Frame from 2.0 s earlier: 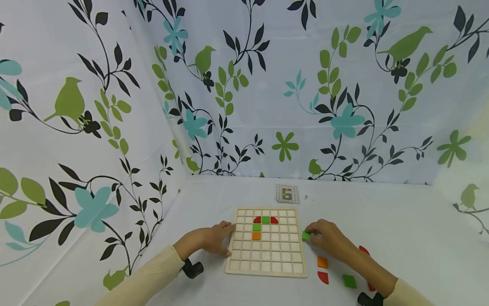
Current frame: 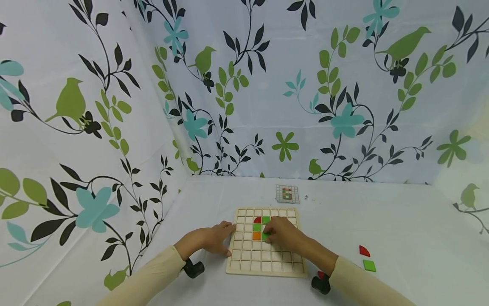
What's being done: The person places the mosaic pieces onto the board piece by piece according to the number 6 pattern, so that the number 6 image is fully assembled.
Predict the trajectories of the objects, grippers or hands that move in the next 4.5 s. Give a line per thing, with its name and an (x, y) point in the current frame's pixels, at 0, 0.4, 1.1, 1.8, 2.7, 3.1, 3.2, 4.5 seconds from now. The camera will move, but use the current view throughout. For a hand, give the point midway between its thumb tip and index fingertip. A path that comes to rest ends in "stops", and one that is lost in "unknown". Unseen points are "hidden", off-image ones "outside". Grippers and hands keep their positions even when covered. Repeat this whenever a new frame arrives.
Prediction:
red quarter-circle tile: (364, 251) (364, 251) (364, 251) (364, 251) (364, 249) (363, 249) (363, 249) (321, 229)
right hand: (260, 238) (260, 238) (285, 228) (352, 234) (356, 249) (356, 249) (356, 249) (313, 231)

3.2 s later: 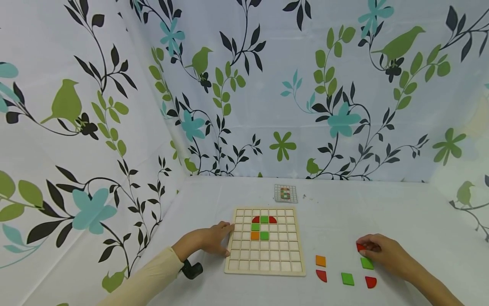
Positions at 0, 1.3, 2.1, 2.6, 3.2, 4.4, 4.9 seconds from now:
red quarter-circle tile: (361, 247) (319, 228) (280, 234) (277, 235) stops
right hand: (354, 248) (311, 230) (274, 236) (270, 236) (265, 237) (300, 224) (342, 233)

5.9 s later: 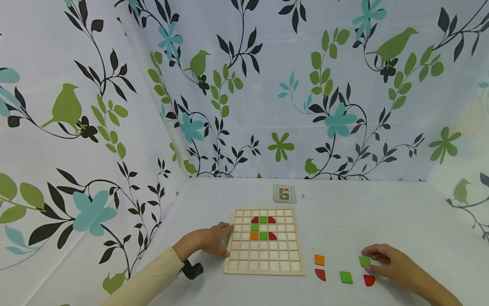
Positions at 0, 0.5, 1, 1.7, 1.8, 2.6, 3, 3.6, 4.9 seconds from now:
green square tile: (365, 261) (365, 261) (363, 258) (324, 243) (317, 242) (280, 246) (277, 246) stops
right hand: (359, 258) (358, 261) (355, 259) (318, 245) (310, 245) (274, 247) (271, 247) (267, 247) (279, 239)

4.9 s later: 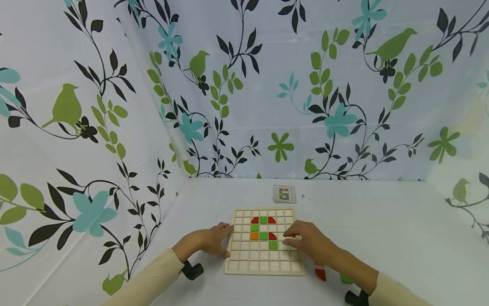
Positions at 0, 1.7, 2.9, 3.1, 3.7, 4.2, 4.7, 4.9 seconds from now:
red quarter-circle tile: hidden (369, 280) (350, 262) (334, 258) (290, 255) (277, 254) stops
right hand: (279, 239) (359, 279) (341, 263) (325, 261) (282, 259) (270, 258) stops

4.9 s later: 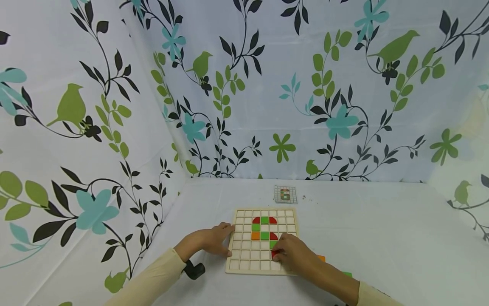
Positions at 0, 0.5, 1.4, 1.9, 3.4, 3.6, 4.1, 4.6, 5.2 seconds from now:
right hand: (269, 257) (269, 256) (268, 257) (268, 257) (269, 258) (267, 258) (284, 242) (329, 253) (339, 275)

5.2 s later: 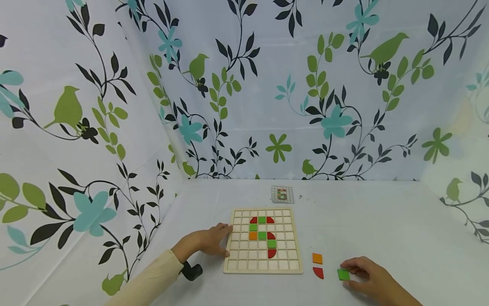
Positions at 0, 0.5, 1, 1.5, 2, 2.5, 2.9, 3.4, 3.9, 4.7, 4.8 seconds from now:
green square tile: (344, 275) (343, 275) (329, 258) (290, 246) (268, 249) (265, 253) stops
right hand: (336, 273) (338, 276) (324, 260) (286, 248) (263, 252) (261, 254) (259, 255) (256, 257) (255, 256) (299, 240) (305, 247)

